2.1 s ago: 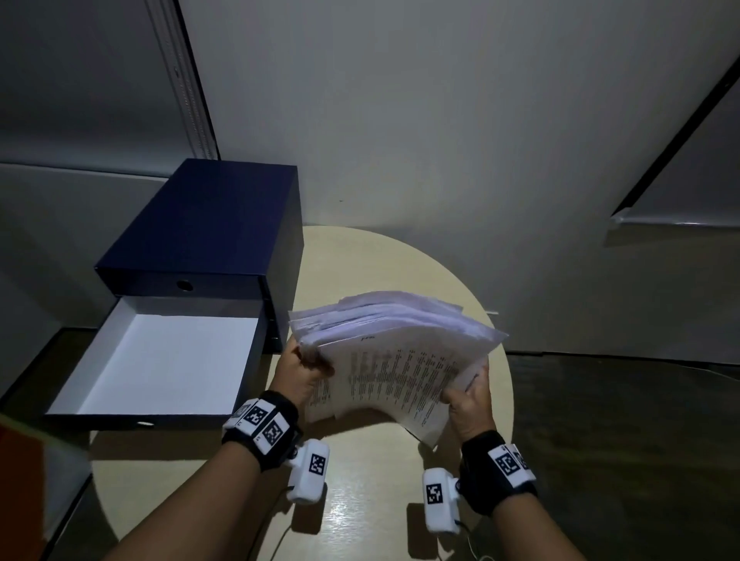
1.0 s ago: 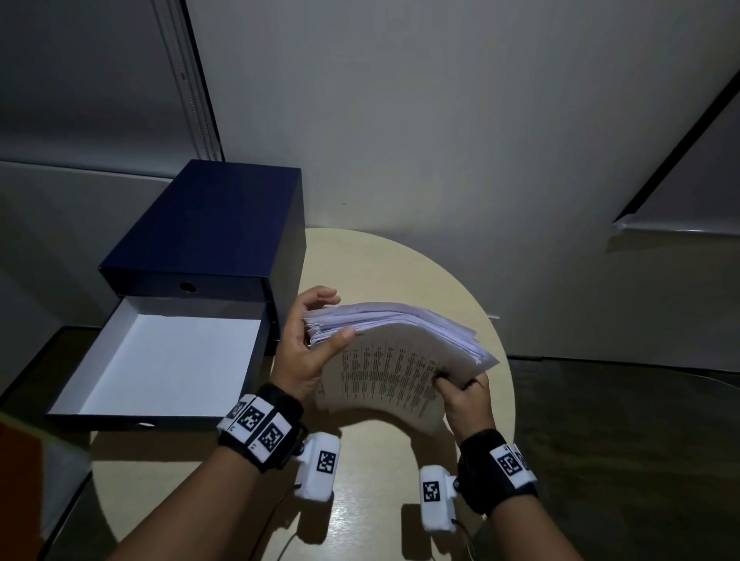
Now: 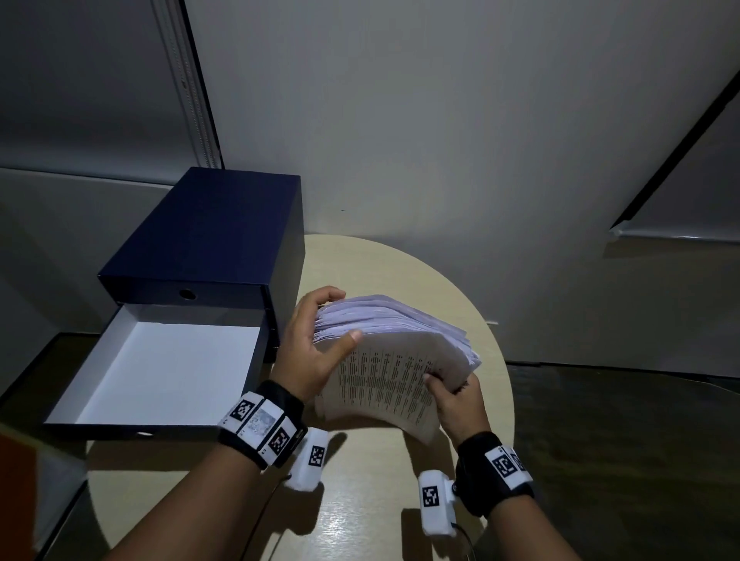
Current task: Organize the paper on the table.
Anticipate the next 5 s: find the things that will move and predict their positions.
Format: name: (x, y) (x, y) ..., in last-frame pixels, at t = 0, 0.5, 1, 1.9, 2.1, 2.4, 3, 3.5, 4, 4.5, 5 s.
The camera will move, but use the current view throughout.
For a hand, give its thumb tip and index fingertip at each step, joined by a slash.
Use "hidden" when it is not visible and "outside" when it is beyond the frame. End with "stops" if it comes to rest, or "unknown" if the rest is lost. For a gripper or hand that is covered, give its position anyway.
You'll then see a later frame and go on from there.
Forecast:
stack of printed papers: (391, 363) (391, 372) (400, 376) (391, 401) (392, 402) (390, 404) (389, 405) (391, 404) (395, 404) (388, 421) (384, 403)
left hand: (356, 330)/(344, 297) (354, 337)/(362, 317) (311, 367)/(305, 338) (307, 420)/(311, 386) (313, 414)/(314, 393) (315, 404)/(309, 367) (291, 359)/(300, 363) (306, 371)/(310, 370) (332, 419)/(307, 363) (298, 418)/(310, 398) (310, 426)/(305, 409)
right hand: (421, 376)/(427, 364) (434, 339)/(421, 315) (473, 383)/(475, 371) (465, 435)/(471, 397) (470, 429)/(469, 409) (471, 430)/(483, 398) (479, 397)/(481, 394) (486, 398)/(486, 396) (459, 464)/(491, 394) (469, 434)/(467, 410) (443, 435)/(448, 418)

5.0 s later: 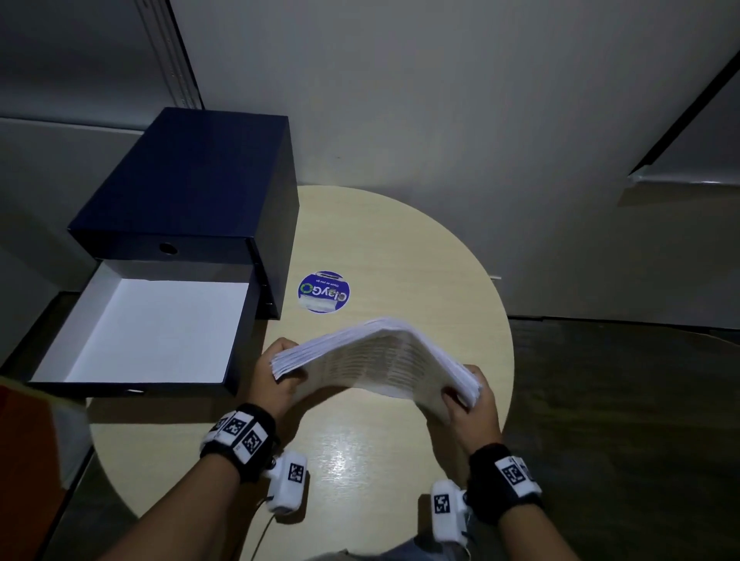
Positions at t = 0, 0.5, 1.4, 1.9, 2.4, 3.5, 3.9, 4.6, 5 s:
stack of printed papers: (379, 359) (378, 376) (381, 349) (378, 313) (372, 339) (378, 318) (369, 320) (372, 339) (370, 330)
left hand: (305, 382)/(299, 365) (291, 377)/(293, 366) (345, 319)/(354, 312) (330, 285)/(313, 262) (325, 295)/(312, 278) (326, 303)/(327, 270) (325, 295)/(324, 275) (318, 270)/(307, 254) (319, 322)/(313, 311)
right hand: (440, 390)/(446, 373) (458, 397)/(455, 374) (401, 334)/(383, 307) (433, 290)/(438, 267) (426, 308)/(439, 287) (297, 338)/(308, 256) (357, 311)/(377, 239) (431, 311)/(432, 281) (413, 343)/(425, 319)

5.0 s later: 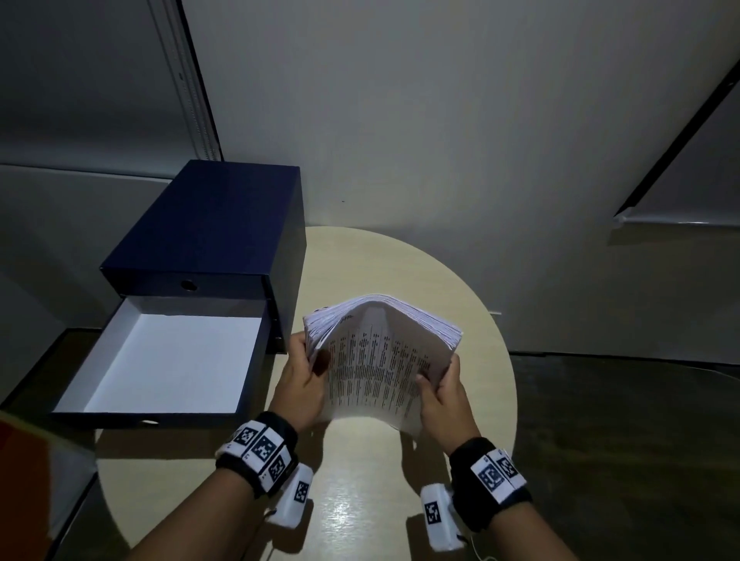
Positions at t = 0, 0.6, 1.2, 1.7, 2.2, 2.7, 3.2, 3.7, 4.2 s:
stack of printed papers: (377, 361) (387, 368) (383, 385) (383, 389) (386, 390) (386, 413) (384, 413) (404, 352) (387, 358)
left hand: (329, 353)/(324, 343) (344, 368)/(343, 357) (308, 377)/(303, 359) (303, 350)/(305, 356) (308, 361)/(305, 357) (293, 407)/(300, 391) (299, 407)/(305, 396) (377, 342)/(376, 315) (329, 317)/(327, 291)
right hand: (417, 374)/(428, 351) (416, 313)/(415, 310) (457, 407)/(458, 386) (463, 377)/(469, 379) (470, 384)/(477, 375) (471, 423)/(464, 398) (465, 418)/(463, 406) (445, 313)/(429, 298) (442, 334)/(442, 312)

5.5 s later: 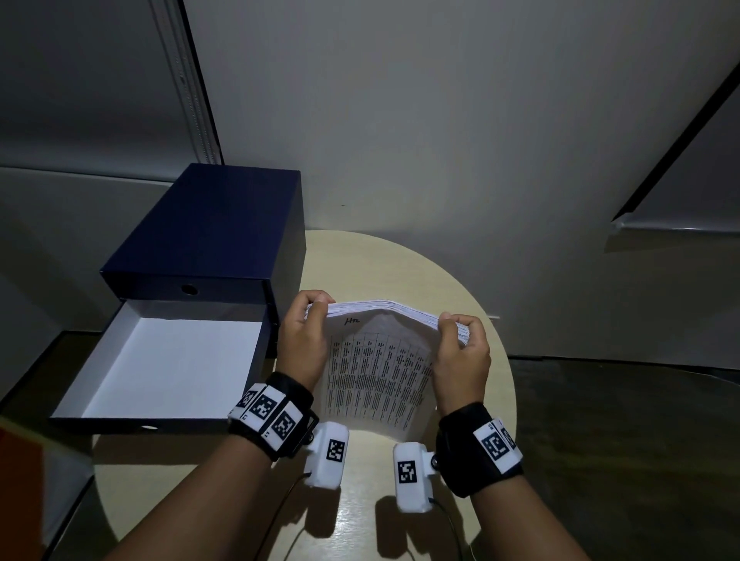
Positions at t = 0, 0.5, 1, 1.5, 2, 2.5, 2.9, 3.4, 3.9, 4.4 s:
left hand: (323, 298)/(333, 307) (331, 353)/(334, 330) (339, 363)/(337, 349) (336, 300)/(335, 298) (330, 299)/(334, 309) (342, 349)/(327, 314) (337, 352)/(326, 316) (333, 364)/(324, 329) (334, 378)/(325, 350) (333, 380)/(326, 351)
right hand: (447, 314)/(444, 321) (427, 373)/(433, 352) (417, 378)/(434, 355) (449, 307)/(455, 306) (453, 310)/(453, 312) (424, 360)/(453, 326) (434, 357)/(450, 330) (429, 368)/(449, 343) (419, 387)/(438, 361) (422, 387)/(431, 367)

